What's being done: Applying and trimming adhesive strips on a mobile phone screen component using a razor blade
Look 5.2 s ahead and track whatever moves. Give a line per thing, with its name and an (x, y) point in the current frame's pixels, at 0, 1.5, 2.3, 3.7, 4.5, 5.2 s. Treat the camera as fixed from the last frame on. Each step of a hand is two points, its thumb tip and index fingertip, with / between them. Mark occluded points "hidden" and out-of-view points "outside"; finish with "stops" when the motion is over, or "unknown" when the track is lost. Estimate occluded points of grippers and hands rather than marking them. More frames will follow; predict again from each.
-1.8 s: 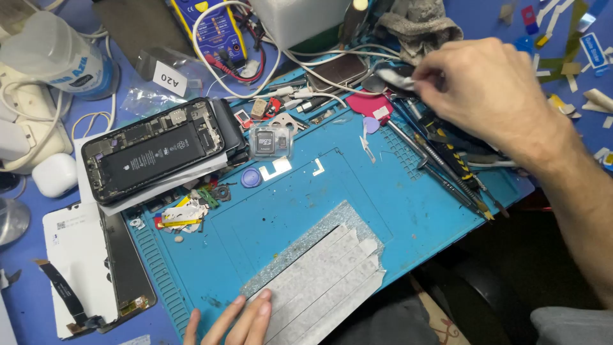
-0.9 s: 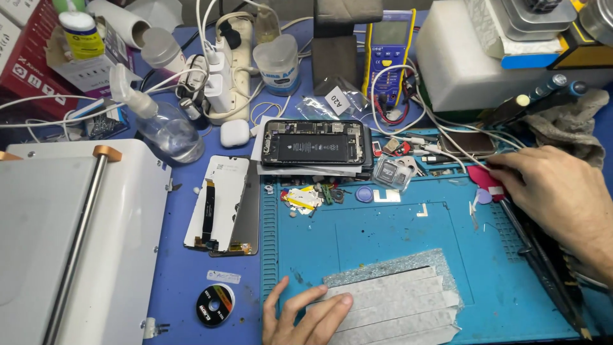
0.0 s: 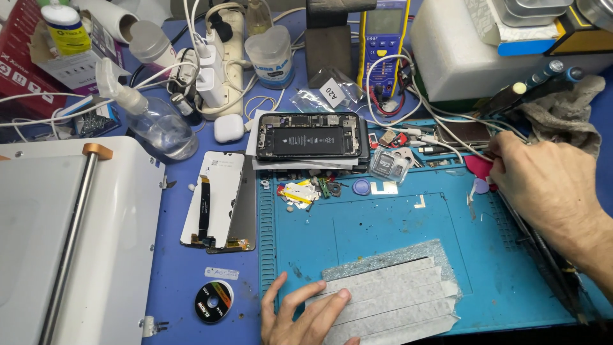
thin metal pick blade: hidden (441, 288) (382, 270) (403, 254) (433, 255) (422, 260)
left hand: (358, 336)/(346, 292) outside/(367, 278) outside/(362, 285) outside/(365, 286) stops
right hand: (502, 161)/(503, 150) (448, 280)/(453, 284) (385, 269)/(390, 271) (406, 258)/(413, 255) (441, 253)/(447, 250) (425, 262)/(435, 258)

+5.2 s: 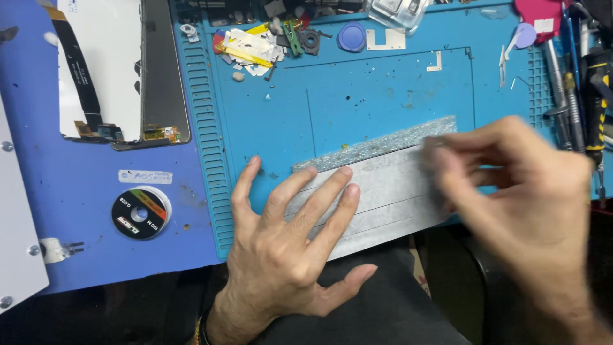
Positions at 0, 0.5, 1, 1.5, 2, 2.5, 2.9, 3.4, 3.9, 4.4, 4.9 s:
thin metal pick blade: (430, 150) (382, 164) (471, 145) (366, 177) (459, 159) (386, 178) (471, 163) (365, 177) (451, 153) (363, 187) (427, 175)
left hand: (379, 266)/(354, 192) (374, 265)/(353, 196) (369, 264)/(346, 215) (365, 253)/(347, 213) (365, 254)/(345, 218) (363, 250)/(346, 215) (365, 256)/(348, 220) (363, 251)/(348, 218) (365, 257)/(343, 224) (362, 251)/(349, 218) (358, 253)/(339, 224)
right hand: (434, 154)/(449, 147) (383, 175)/(391, 168) (480, 140)/(485, 140) (370, 183)/(384, 185) (467, 163)/(471, 158) (392, 193)/(399, 182) (474, 163)/(484, 160) (368, 187)/(378, 181) (458, 156)/(465, 149) (367, 200)/(376, 193) (432, 184)/(439, 174)

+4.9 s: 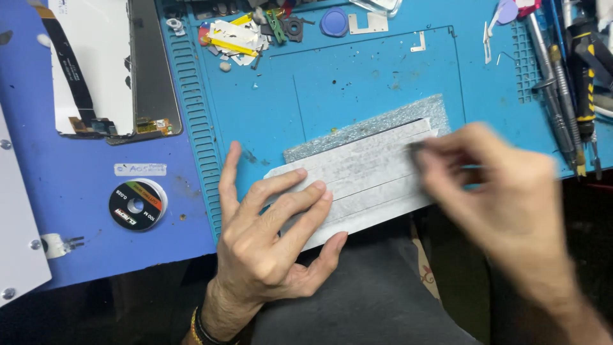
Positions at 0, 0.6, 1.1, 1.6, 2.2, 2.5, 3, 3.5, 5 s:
thin metal pick blade: (415, 153) (337, 177) (460, 148) (348, 185) (469, 149) (460, 157) (453, 157) (343, 193) (350, 204)
left hand: (347, 230)/(329, 205) (337, 223)/(323, 209) (341, 227)/(319, 219) (337, 224)/(321, 221) (323, 221)/(319, 218) (323, 223)/(321, 220) (324, 222)/(322, 219) (330, 221)/(324, 216) (322, 221)/(323, 218)
right hand: (420, 162)/(426, 151) (343, 186)/(352, 184) (466, 143)/(474, 139) (352, 196)/(360, 192) (477, 143)/(481, 144) (461, 161)/(471, 154) (461, 161)/(466, 150) (352, 202)/(361, 203) (358, 214)/(363, 210)

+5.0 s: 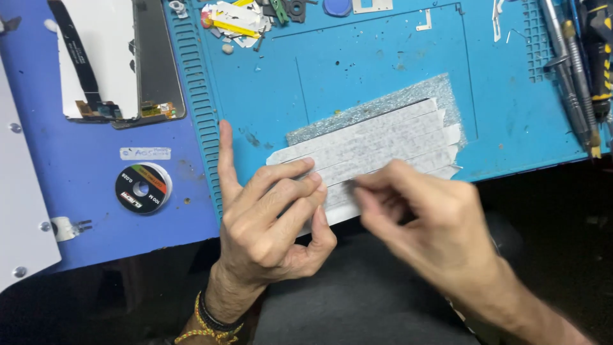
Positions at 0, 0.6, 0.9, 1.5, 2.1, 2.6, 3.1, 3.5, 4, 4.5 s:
phone screen covered in white tape strips: (361, 164) (362, 163) (359, 164) (358, 164) (364, 165) (360, 166) (360, 166) (361, 166) (354, 175) (352, 178)
thin metal pick blade: (351, 187) (371, 175) (425, 157) (452, 160) (346, 197) (470, 161) (389, 184) (363, 199) (409, 179) (409, 170)
left hand: (321, 201)/(322, 199) (320, 202)/(321, 200) (318, 205)/(319, 203) (318, 206)/(319, 202) (322, 200)/(323, 198) (317, 201)/(317, 205) (316, 202)/(317, 207) (316, 199)/(317, 206) (308, 205)/(316, 204) (299, 205)/(307, 199)
right hand: (359, 197)/(364, 193) (374, 187)/(379, 178) (434, 162)/(442, 152) (458, 167)/(463, 158) (356, 204)/(360, 201) (478, 166)/(487, 154) (397, 194)/(407, 181) (371, 208)/(372, 197) (416, 185)/(428, 175) (412, 166)/(425, 164)

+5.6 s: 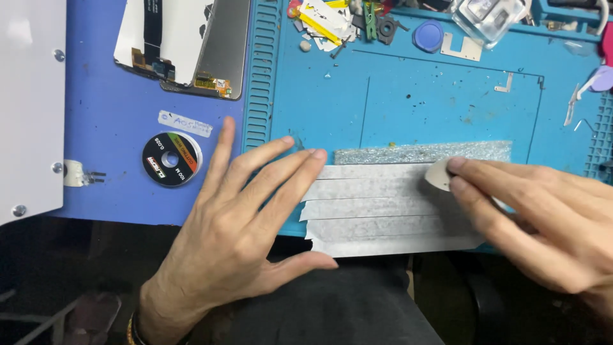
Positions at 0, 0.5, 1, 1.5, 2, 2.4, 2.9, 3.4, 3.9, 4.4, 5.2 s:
phone screen covered in white tape strips: (407, 209) (398, 201) (393, 200) (398, 203) (394, 202) (390, 205) (394, 206) stops
thin metal pick blade: (440, 175) (420, 180) (359, 178) (391, 176) (345, 174) (345, 179) (338, 181) (365, 189) (340, 189) (373, 192) (316, 201)
left hand: (343, 265)/(318, 156) (336, 258)/(323, 171) (326, 222)/(323, 167) (331, 227)/(314, 158) (329, 223)/(307, 161) (326, 227)/(306, 165) (324, 228)/(310, 162) (325, 230)/(313, 167) stops
right hand: (480, 210)/(455, 183) (469, 222)/(432, 186) (391, 202)/(377, 188) (445, 218)/(407, 184) (387, 209)/(367, 182) (387, 217)/(366, 186) (372, 212)/(363, 195) (403, 230)/(384, 196) (376, 234)/(369, 207) (412, 248)/(388, 201) (350, 233)/(344, 213)

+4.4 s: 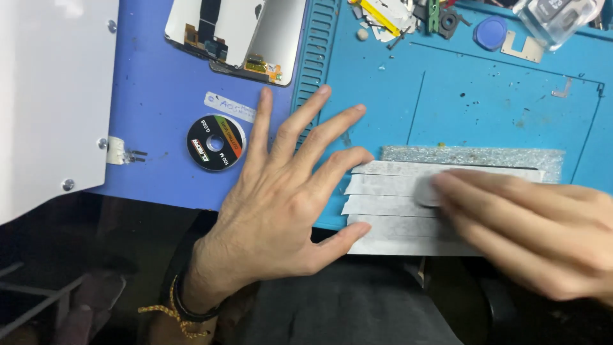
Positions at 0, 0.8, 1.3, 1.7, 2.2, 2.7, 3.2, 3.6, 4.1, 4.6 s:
phone screen covered in white tape strips: (449, 211) (450, 211) (452, 214) (452, 216) (447, 209) (454, 214) (442, 216) (436, 216) (437, 218) (443, 217)
thin metal pick blade: (428, 191) (367, 195) (456, 198) (448, 213) (394, 209) (462, 202) (377, 209) (420, 212) (425, 219) (376, 220)
left hand: (370, 229)/(363, 161) (368, 225)/(363, 158) (369, 227)/(366, 159) (373, 234)/(378, 163) (368, 227)/(364, 163) (360, 197)/(366, 161) (346, 183)/(360, 158) (345, 186)/(357, 161) (347, 188)/(356, 164) (347, 192)/(360, 163)
right hand: (471, 251)/(443, 201) (406, 232)/(393, 210) (513, 254)/(470, 206) (488, 266)/(462, 234) (413, 246)/(397, 202) (520, 255)/(484, 218) (417, 248)/(412, 228) (463, 278)/(429, 218) (469, 269)/(445, 234) (413, 265)/(396, 225)

